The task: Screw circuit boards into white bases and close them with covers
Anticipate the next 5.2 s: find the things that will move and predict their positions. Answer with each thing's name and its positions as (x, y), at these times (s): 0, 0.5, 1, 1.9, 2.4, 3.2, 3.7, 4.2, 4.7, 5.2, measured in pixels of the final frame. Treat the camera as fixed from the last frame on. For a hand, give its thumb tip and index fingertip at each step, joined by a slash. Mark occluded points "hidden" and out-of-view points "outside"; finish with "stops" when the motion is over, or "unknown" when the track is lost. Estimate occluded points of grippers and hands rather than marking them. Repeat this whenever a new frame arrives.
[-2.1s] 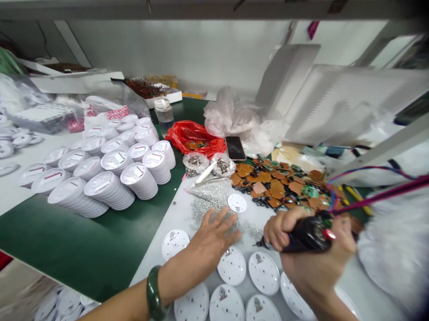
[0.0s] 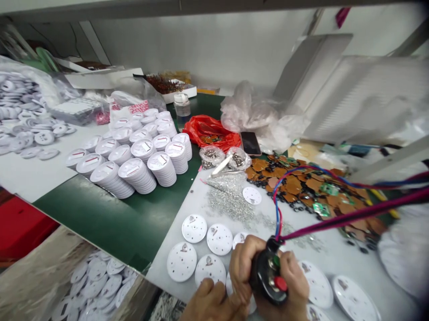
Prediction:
black electric screwdriver: (269, 274) (303, 283) (308, 224) outside outside outside outside outside (409, 248) (346, 224)
right hand: (283, 250)/(247, 286) (356, 266)/(269, 284) (331, 206)/(289, 224) outside unknown

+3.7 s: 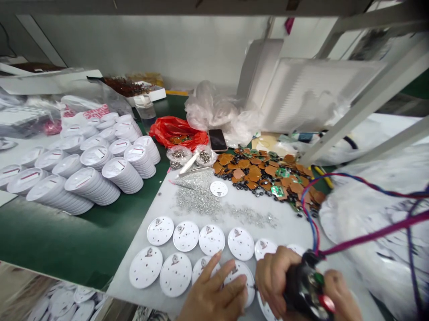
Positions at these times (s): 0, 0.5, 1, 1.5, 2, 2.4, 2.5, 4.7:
black electric screwdriver: (305, 287) (335, 242) (309, 209) (276, 200) (298, 200) (307, 202) (310, 202) (280, 207)
left hand: (248, 301)/(246, 294) (237, 285)/(241, 291) (234, 228)/(242, 224) (226, 217)/(238, 222) (252, 224)/(250, 224) (250, 220)/(248, 225) (251, 221)/(250, 227) (231, 265)/(240, 269)
right hand: (339, 276)/(278, 294) (406, 231)/(318, 247) (344, 189)/(295, 208) (294, 181)/(264, 200) (330, 179)/(284, 199) (349, 180)/(296, 201) (355, 179)/(301, 202) (302, 191)/(270, 208)

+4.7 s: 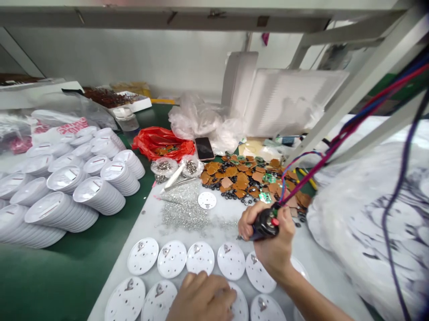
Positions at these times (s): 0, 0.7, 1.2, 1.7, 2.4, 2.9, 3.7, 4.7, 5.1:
black electric screwdriver: (265, 224) (339, 258) outside outside (390, 312) (281, 227) (356, 267) outside (373, 260)
left hand: (221, 291)/(231, 294) (258, 266)/(250, 267) outside/(277, 312) outside outside (244, 282)/(247, 288) (260, 270)/(259, 270) unknown
right hand: (285, 205)/(255, 225) (394, 224)/(328, 259) outside outside outside/(349, 309) (305, 207)/(267, 224) (420, 235)/(345, 272) outside outside/(346, 255)

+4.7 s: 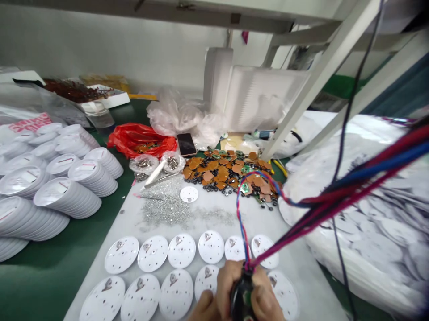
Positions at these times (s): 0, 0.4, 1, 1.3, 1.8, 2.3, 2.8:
black electric screwdriver: (243, 294) (312, 225) (310, 214) (334, 224) (381, 282) (363, 291) (365, 262)
right hand: (259, 289)/(224, 306) (355, 210)/(295, 224) (347, 192)/(293, 214) (386, 201)/(321, 225) (425, 261)/(354, 287) (389, 274)/(334, 295) (427, 257)/(335, 260)

